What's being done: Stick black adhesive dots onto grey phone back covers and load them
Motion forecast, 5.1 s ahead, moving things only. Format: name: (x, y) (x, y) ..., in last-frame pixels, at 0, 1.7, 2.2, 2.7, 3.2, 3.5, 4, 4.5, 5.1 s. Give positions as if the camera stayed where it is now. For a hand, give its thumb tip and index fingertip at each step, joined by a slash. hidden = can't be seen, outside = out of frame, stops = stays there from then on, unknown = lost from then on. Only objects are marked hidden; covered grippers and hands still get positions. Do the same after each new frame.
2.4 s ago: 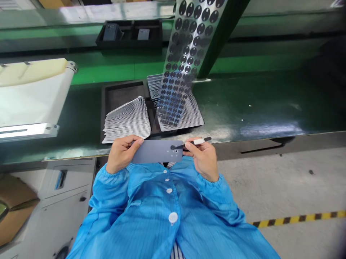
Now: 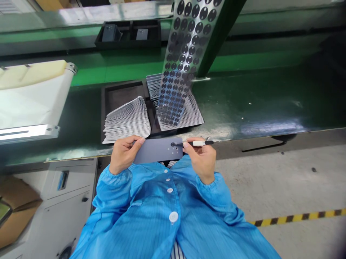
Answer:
black and white tweezers: (196, 143) hidden (213, 141) (214, 147) (207, 148) (206, 147) (217, 147) (217, 147) (195, 143)
grey phone back cover: (157, 150) hidden outside outside outside outside outside outside hidden
grey phone back cover: hidden hidden hidden hidden hidden hidden (122, 107) (133, 127) (158, 151)
clear sheet of black adhesive dots: (183, 61) (183, 61) (183, 61) (203, 34) (202, 51) (203, 51) (186, 63) stops
black adhesive dot: hidden hidden hidden hidden hidden (183, 142) (191, 143) (192, 148) (173, 148)

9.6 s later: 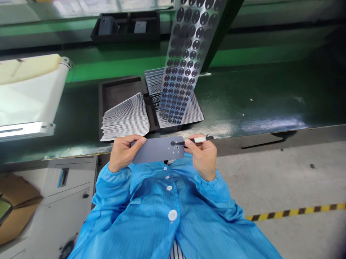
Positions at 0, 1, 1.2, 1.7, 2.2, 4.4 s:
black and white tweezers: (196, 140) (196, 142) (196, 143) (198, 148) (217, 149) hidden
right hand: (186, 140)/(188, 138) (184, 142)/(189, 138) (185, 143)/(190, 137) (187, 147)/(190, 140) (206, 143)/(204, 139) unknown

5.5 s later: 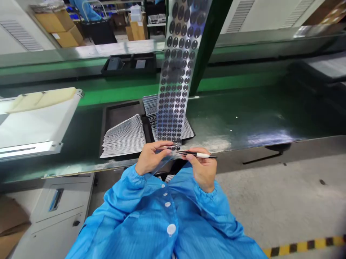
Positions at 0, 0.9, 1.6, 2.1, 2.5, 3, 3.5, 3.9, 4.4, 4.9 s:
black and white tweezers: (198, 154) (202, 153) (203, 155) (185, 155) stops
grey phone back cover: hidden hidden (117, 125) (149, 163) stops
clear sheet of black adhesive dots: (179, 72) (169, 89) stops
black adhesive dot: (177, 150) (179, 150) (182, 157) (166, 159) stops
left hand: (173, 150)/(173, 143) (149, 150)/(150, 137) (91, 127)/(96, 129) (135, 153)/(137, 157) stops
right hand: (187, 154)/(189, 150) (192, 151)/(194, 150) (198, 155)/(198, 152) (178, 154)/(180, 153) (176, 154)/(179, 153) (176, 154)/(178, 153) stops

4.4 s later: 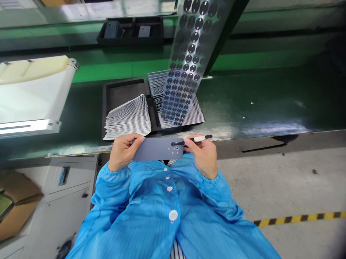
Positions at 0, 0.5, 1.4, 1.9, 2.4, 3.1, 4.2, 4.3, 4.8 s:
black and white tweezers: (195, 140) (195, 142) hidden hidden hidden (204, 139) (207, 143) (206, 142) (217, 143)
grey phone back cover: (158, 148) (158, 148) outside outside outside stops
clear sheet of black adhesive dots: (188, 61) (188, 61) (188, 61) (188, 61) (188, 61) (188, 61) (200, 39) (201, 39) (190, 53)
black adhesive dot: hidden hidden hidden hidden hidden hidden (184, 138) (183, 139) (192, 139)
left hand: (143, 137)/(145, 141) (143, 138)/(145, 141) (43, 121)/(48, 120) outside (1, 93)/outside (177, 134)/(177, 116) (181, 142)/(179, 135) (181, 142)/(179, 135) (163, 140)/(161, 120)

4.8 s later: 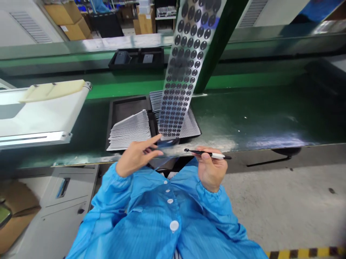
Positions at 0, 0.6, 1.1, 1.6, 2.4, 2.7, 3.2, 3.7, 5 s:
black and white tweezers: (210, 154) (211, 154) (193, 152) (192, 152) (193, 152) (193, 151) (194, 152) (195, 152) (208, 155)
grey phone back cover: hidden (119, 114) (155, 159) (157, 158) (158, 158) (158, 159) (159, 158) (159, 158) (144, 152)
black adhesive dot: (187, 150) (188, 153) (172, 156) (172, 154) (172, 154) (172, 153) (172, 154) (173, 154) (151, 138)
left hand: (161, 151)/(160, 132) (107, 114)/(109, 116) (139, 148)/(141, 152) (144, 148)/(146, 152) (144, 148)/(146, 152) (144, 148)/(146, 152) (144, 148)/(146, 152) (145, 147)/(146, 151) (124, 151)/(128, 151)
right hand: (202, 152)/(204, 151) (205, 153)/(206, 151) (186, 150)/(188, 150) (184, 150)/(186, 150) (184, 150)/(185, 150) (184, 150)/(186, 150) (184, 150)/(186, 150) (184, 150)/(185, 150) (199, 151)/(203, 151)

